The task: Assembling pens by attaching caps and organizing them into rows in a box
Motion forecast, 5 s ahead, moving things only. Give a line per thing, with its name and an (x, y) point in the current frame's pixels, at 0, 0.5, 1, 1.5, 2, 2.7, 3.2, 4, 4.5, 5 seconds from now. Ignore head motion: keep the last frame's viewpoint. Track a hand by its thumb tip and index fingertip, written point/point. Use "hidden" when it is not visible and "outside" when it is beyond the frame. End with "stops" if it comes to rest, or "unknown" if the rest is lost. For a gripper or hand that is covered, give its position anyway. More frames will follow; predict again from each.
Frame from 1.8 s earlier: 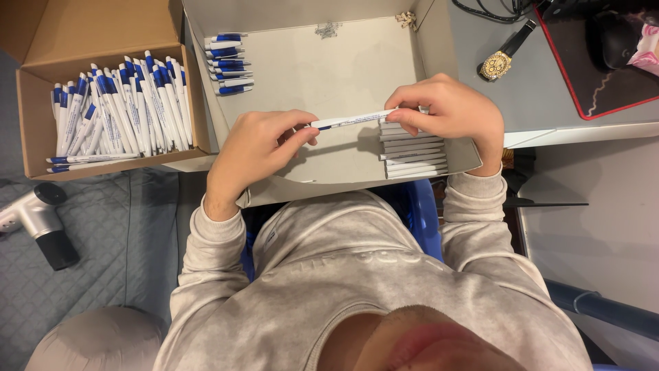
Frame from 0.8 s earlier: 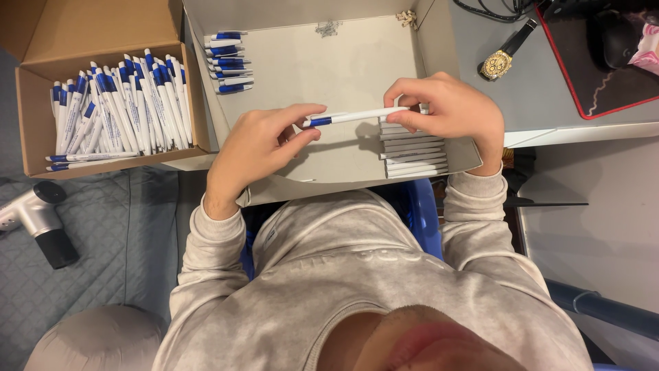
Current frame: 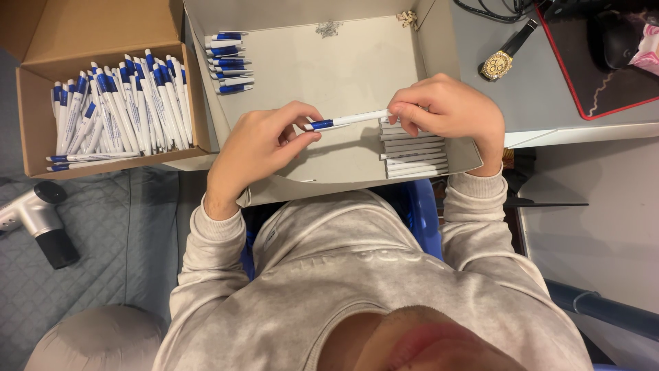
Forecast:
left hand: (310, 136)/(317, 120) (312, 135)/(317, 123) (309, 129)/(318, 127) (310, 128)/(317, 135) (314, 128)/(320, 116) (309, 129)/(315, 122) (308, 126)/(315, 132) (315, 134)/(323, 106) (310, 129)/(317, 116) (311, 125)/(316, 134)
right hand: (392, 104)/(404, 127) (392, 106)/(396, 123) (392, 111)/(394, 120) (389, 120)/(388, 115) (392, 111)/(391, 115) (393, 106)/(395, 122) (392, 114)/(388, 113) (391, 110)/(388, 112) (392, 102)/(393, 120) (390, 110)/(386, 112)

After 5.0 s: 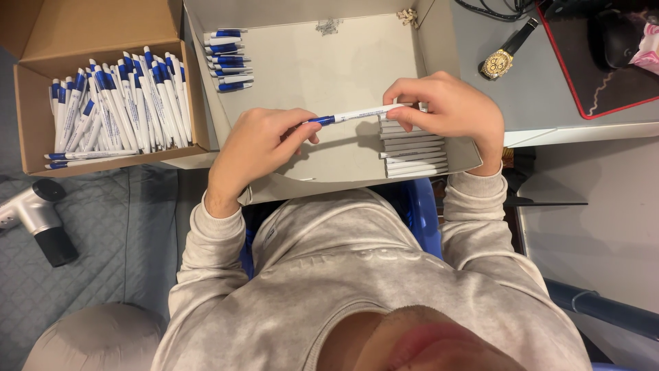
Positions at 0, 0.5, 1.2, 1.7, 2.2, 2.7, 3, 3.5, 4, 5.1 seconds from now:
white pen with blue cap: (355, 114) (359, 115) (353, 114) (355, 117) (356, 116) (353, 118) (353, 117) (357, 118) (352, 110) (294, 141)
left hand: (311, 124)/(317, 132) (312, 120)/(325, 125) (311, 133)/(319, 111) (313, 128)/(322, 121) (314, 125)/(326, 121) (315, 133)/(326, 120) (314, 130)/(324, 126) (312, 135)/(326, 123) (317, 120)/(325, 109) (295, 134)/(288, 148)
right hand: (391, 109)/(387, 111) (392, 114)/(389, 105) (393, 100)/(393, 117) (392, 111)/(387, 110) (392, 113)/(386, 107) (393, 104)/(390, 116) (392, 108)/(388, 112) (394, 110)/(389, 106) (383, 118)/(372, 102) (351, 118)/(347, 125)

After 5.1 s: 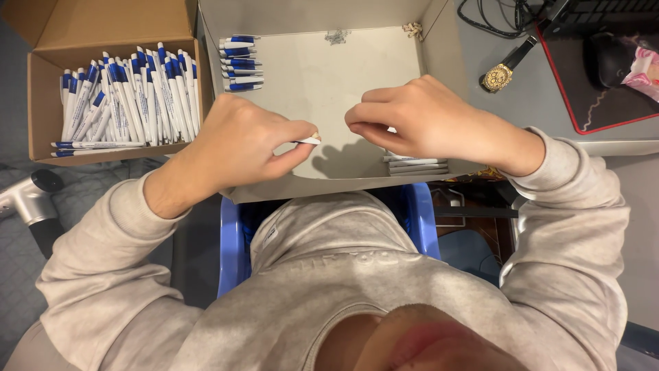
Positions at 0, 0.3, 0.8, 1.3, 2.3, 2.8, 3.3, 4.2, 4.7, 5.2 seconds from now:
white pen with blue cap: (304, 140) (311, 144) (322, 144) (324, 141) (305, 134) (308, 136) (303, 121) (269, 75) hidden hidden
left hand: (306, 133)/(298, 147) (308, 140)/(309, 145) (322, 141)/(300, 144) (325, 139)/(296, 144) (309, 138)/(287, 135) (307, 141)/(295, 138) (294, 124)/(298, 113) (281, 80)/(294, 67) (216, 51)/(233, 47) (214, 57)/(226, 63)
right hand: (360, 120)/(356, 127) (349, 133)/(351, 140) (342, 146)/(334, 146) (343, 140)/(335, 144) unknown

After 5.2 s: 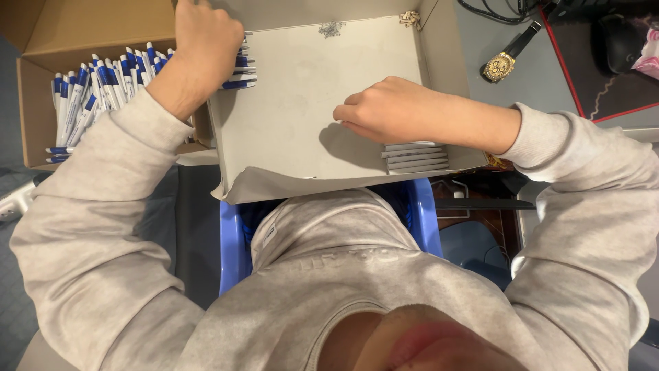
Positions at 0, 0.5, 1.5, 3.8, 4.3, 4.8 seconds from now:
left hand: (208, 52)/(220, 57) (261, 72)/(259, 64) (308, 130)/(294, 135) (240, 153)/(237, 159) (270, 154)/(255, 153) (306, 171)/(261, 168)
right hand: (349, 123)/(357, 118) (344, 122)/(358, 117) (334, 127)/(344, 129) unknown

